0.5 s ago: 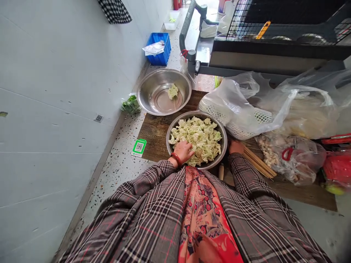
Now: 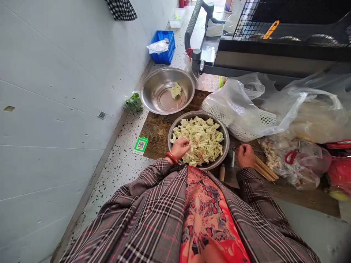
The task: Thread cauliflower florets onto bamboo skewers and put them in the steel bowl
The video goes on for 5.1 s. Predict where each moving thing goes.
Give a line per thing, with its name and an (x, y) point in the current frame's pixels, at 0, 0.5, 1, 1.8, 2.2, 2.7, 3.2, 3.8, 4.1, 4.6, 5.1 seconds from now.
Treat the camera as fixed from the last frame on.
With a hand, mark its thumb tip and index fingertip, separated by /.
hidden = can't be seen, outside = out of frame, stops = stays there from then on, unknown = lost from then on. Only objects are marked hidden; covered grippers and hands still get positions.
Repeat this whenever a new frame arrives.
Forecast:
bamboo skewer: (241, 144) (194, 149) (198, 147) (196, 145) (196, 145) (198, 146) (198, 148) (199, 145) (195, 149) (196, 151) hidden
cauliflower floret: (185, 142) (186, 138) (195, 140) (195, 138) (195, 137) (197, 138) (197, 138) (201, 137) (197, 141) (197, 144) (200, 145)
left hand: (191, 147)/(191, 146) (184, 138)/(182, 137) (192, 143)/(189, 143) (193, 141)/(188, 140) (195, 142)/(190, 141) (196, 144)/(192, 144) (196, 145)/(191, 144) (199, 144)/(195, 141) (195, 143)/(194, 145) (197, 145)/(194, 152) (199, 146)/(197, 154)
right hand: (241, 147)/(240, 147) (199, 156)/(194, 152) (201, 153)/(196, 147) (202, 154)/(196, 146) (203, 154)/(196, 147) (204, 152)/(197, 148) (203, 152)/(199, 152) (200, 147)/(197, 148) (198, 151)/(194, 151) (199, 155)/(194, 153) (201, 153)/(198, 155)

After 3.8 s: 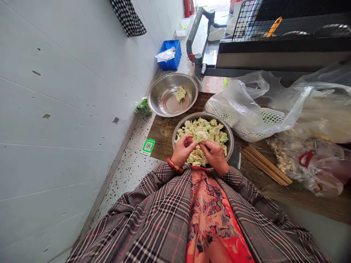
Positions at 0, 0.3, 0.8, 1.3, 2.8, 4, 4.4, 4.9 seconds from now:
cauliflower floret: (201, 137) (198, 140) (198, 143) (201, 144) (199, 144) (201, 145) stops
left hand: (199, 143)/(196, 140) (196, 142)/(195, 145) (197, 144)/(195, 151) (200, 145)/(198, 153) (189, 144)/(191, 141) (192, 144)/(191, 139) (191, 143)/(188, 139) (190, 143)/(187, 139)
right hand: (200, 145)/(197, 148) (198, 150)/(195, 150) (200, 154)/(196, 152) (202, 152)/(200, 155) (201, 151)/(198, 153) (203, 153)/(200, 154) stops

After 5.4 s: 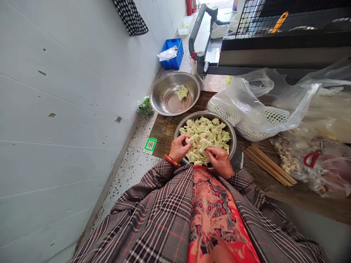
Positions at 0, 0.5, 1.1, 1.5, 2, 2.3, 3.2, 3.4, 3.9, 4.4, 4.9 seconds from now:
bamboo skewer: (202, 148) (203, 147) (204, 148) (203, 147) (206, 148) (201, 146) (200, 145) (204, 145) (217, 141) (240, 153) (218, 151)
cauliflower floret: (204, 144) (205, 143) (206, 144) (205, 142) (207, 141) (203, 141) (201, 139) (204, 139) (220, 138) (245, 150) (223, 147)
cauliflower floret: (189, 140) (190, 139) (193, 141) (196, 145) (198, 146) (195, 143) (196, 141) (201, 143) (211, 137) (236, 148) (213, 147)
left hand: (193, 143)/(192, 139) (195, 143)/(191, 138) (195, 145)/(194, 143) (198, 149)/(197, 143) (202, 153)/(200, 143) (198, 146)/(197, 141) (195, 139)/(196, 138) (201, 141)/(201, 139) (204, 134)/(205, 134) unknown
right hand: (207, 151)/(203, 152) (207, 151)/(204, 152) (207, 151)/(204, 152) (206, 150)/(203, 150) (207, 151)/(203, 151) (204, 152)/(199, 148) (201, 147)/(198, 148) (203, 146)/(202, 152) (218, 144)/(214, 146) (241, 157)/(235, 153) (222, 154)/(217, 154)

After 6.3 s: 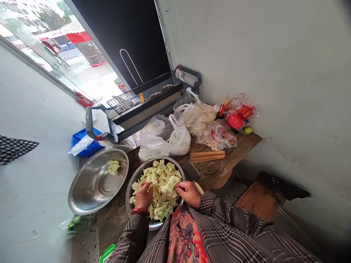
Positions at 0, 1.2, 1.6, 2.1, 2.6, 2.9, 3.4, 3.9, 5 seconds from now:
bamboo skewer: (174, 187) (163, 196) (162, 194) (160, 198) (162, 197) (164, 195) (164, 194) stops
cauliflower floret: (174, 180) (161, 190) (161, 189) (159, 193) (161, 192) (162, 191) (163, 189) stops
cauliflower floret: (167, 188) (158, 198) (157, 196) (155, 201) (158, 200) (159, 199) (160, 197) stops
cauliflower floret: hidden (139, 199) (137, 201) (142, 196) (142, 192) (142, 192) (144, 191) stops
left hand: (151, 186)/(153, 184) (140, 206)/(139, 196) (134, 204)/(135, 202) (139, 199)/(139, 198) (141, 196)/(139, 198) (141, 197)/(139, 199) (142, 196)/(139, 199) (146, 199)/(144, 201) (150, 198)/(150, 199)
right hand: (176, 188)/(173, 191) (164, 199)/(164, 199) (164, 197)/(164, 197) (162, 200)/(162, 203) (166, 198)/(165, 200) (167, 198)/(166, 200) (167, 197)/(167, 199) (168, 197)/(168, 199) (167, 194)/(167, 197)

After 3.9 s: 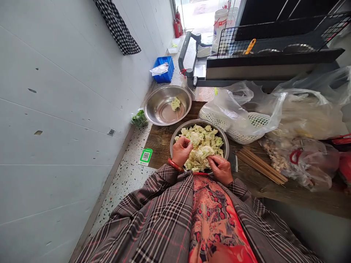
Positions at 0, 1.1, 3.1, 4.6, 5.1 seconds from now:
bamboo skewer: (207, 156) (209, 154) (246, 155) (253, 154) (250, 151)
cauliflower floret: (208, 150) (210, 150) (246, 150) (241, 142) (238, 138)
cauliflower floret: (202, 153) (204, 153) (243, 149) (235, 139) (233, 135)
cauliflower floret: (196, 138) (198, 139) (243, 143) (230, 133) (229, 130)
plastic bag of pale yellow food: (312, 115) (312, 115) (312, 115) hidden (299, 108)
left hand: (193, 145)/(191, 145) (197, 147)/(197, 148) (247, 145)/(242, 147) (236, 136)/(230, 140) (233, 131)/(230, 136)
right hand: (209, 159)/(206, 160) (210, 157)/(207, 158) (246, 160)/(240, 160) unknown

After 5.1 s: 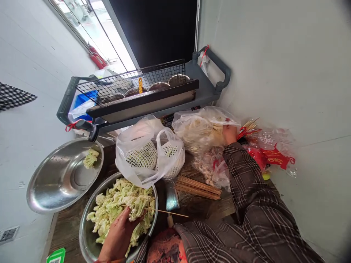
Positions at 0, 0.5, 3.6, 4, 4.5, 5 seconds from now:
bamboo skewer: (163, 212) (165, 208) outside outside outside hidden
cauliflower floret: (147, 202) (149, 199) outside (81, 262) (90, 252) (88, 253)
cauliflower floret: (139, 204) (142, 200) outside outside (76, 255) (77, 258)
cauliflower floret: (131, 202) (135, 195) outside outside (62, 256) (65, 258)
plastic bag of pale yellow food: (204, 129) (204, 129) (200, 142) stops
right hand: (224, 123)/(224, 121) (206, 145)/(204, 133) outside outside outside outside

